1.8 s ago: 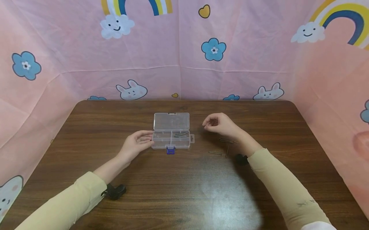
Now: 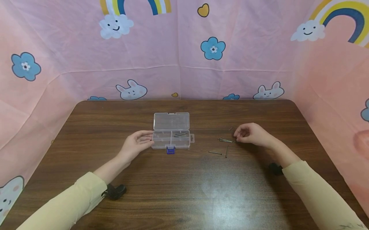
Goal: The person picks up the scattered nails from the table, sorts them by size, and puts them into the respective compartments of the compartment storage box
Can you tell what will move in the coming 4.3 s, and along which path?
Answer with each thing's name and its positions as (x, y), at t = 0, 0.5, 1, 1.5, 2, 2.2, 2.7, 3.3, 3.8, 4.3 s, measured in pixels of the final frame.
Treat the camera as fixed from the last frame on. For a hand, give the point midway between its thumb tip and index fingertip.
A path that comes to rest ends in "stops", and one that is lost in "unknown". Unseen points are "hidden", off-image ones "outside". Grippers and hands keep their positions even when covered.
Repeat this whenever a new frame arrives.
long steel nail: (226, 140) (226, 140) (225, 139) (226, 137) (226, 137) (225, 135) (219, 129) (198, 125) (185, 126) (180, 130)
right hand: (230, 138) (228, 139) (224, 139) (224, 139) (224, 138) (224, 136) (217, 130) (196, 126) (183, 127) (177, 129)

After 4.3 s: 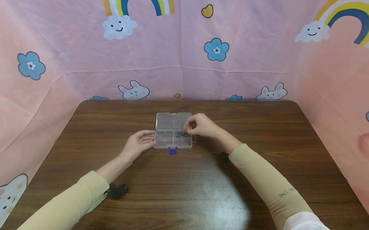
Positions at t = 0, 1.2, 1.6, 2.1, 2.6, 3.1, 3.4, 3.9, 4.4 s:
long steel nail: (228, 142) (228, 142) (228, 142) (228, 142) (228, 142) (228, 142) (227, 141) (227, 140) (222, 134)
right hand: (180, 130) (179, 133) (186, 131) (200, 131) (215, 134) (221, 139) (222, 141) (222, 141) (218, 134)

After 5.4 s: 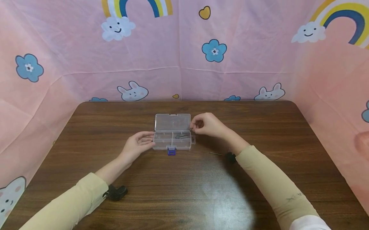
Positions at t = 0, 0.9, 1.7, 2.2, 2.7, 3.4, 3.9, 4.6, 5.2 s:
long steel nail: (191, 130) (179, 134) (180, 135) hidden hidden hidden hidden hidden hidden
right hand: (187, 129) (174, 132) (175, 132) (186, 131) (198, 137) (208, 146) (211, 151) (212, 151) (210, 147)

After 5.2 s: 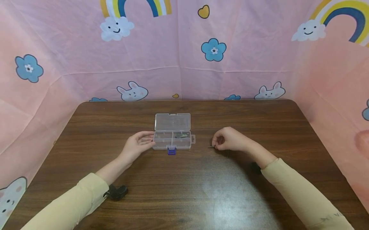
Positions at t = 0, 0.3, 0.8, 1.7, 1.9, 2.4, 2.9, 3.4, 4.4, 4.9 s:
long steel nail: (213, 146) (207, 140) (195, 133) (180, 133) (179, 134) (179, 135) hidden hidden hidden hidden
right hand: (209, 146) (202, 140) (191, 133) (177, 132) (176, 133) (177, 133) (178, 134) (188, 131) (213, 140) (219, 144)

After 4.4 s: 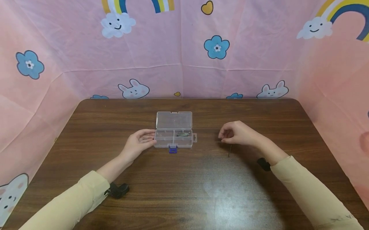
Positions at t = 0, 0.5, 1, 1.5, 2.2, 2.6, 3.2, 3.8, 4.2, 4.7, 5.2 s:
long steel nail: (229, 151) (229, 151) (229, 151) (227, 149) (225, 143) (217, 138) (200, 132) (189, 131) (184, 132) stops
right hand: (215, 140) (222, 143) (224, 147) (225, 148) (222, 144) (214, 138) (199, 132) (187, 132) (183, 131) stops

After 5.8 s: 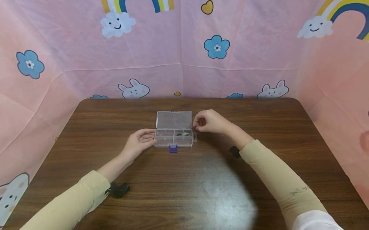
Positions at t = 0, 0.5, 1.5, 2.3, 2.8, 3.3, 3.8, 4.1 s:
small short nail: (222, 137) (222, 137) (222, 137) (222, 136) (223, 136) (216, 133) (199, 133) (189, 134)
right hand: (190, 127) (203, 126) (216, 133) (217, 135) (217, 135) (210, 132) (193, 132) (184, 134)

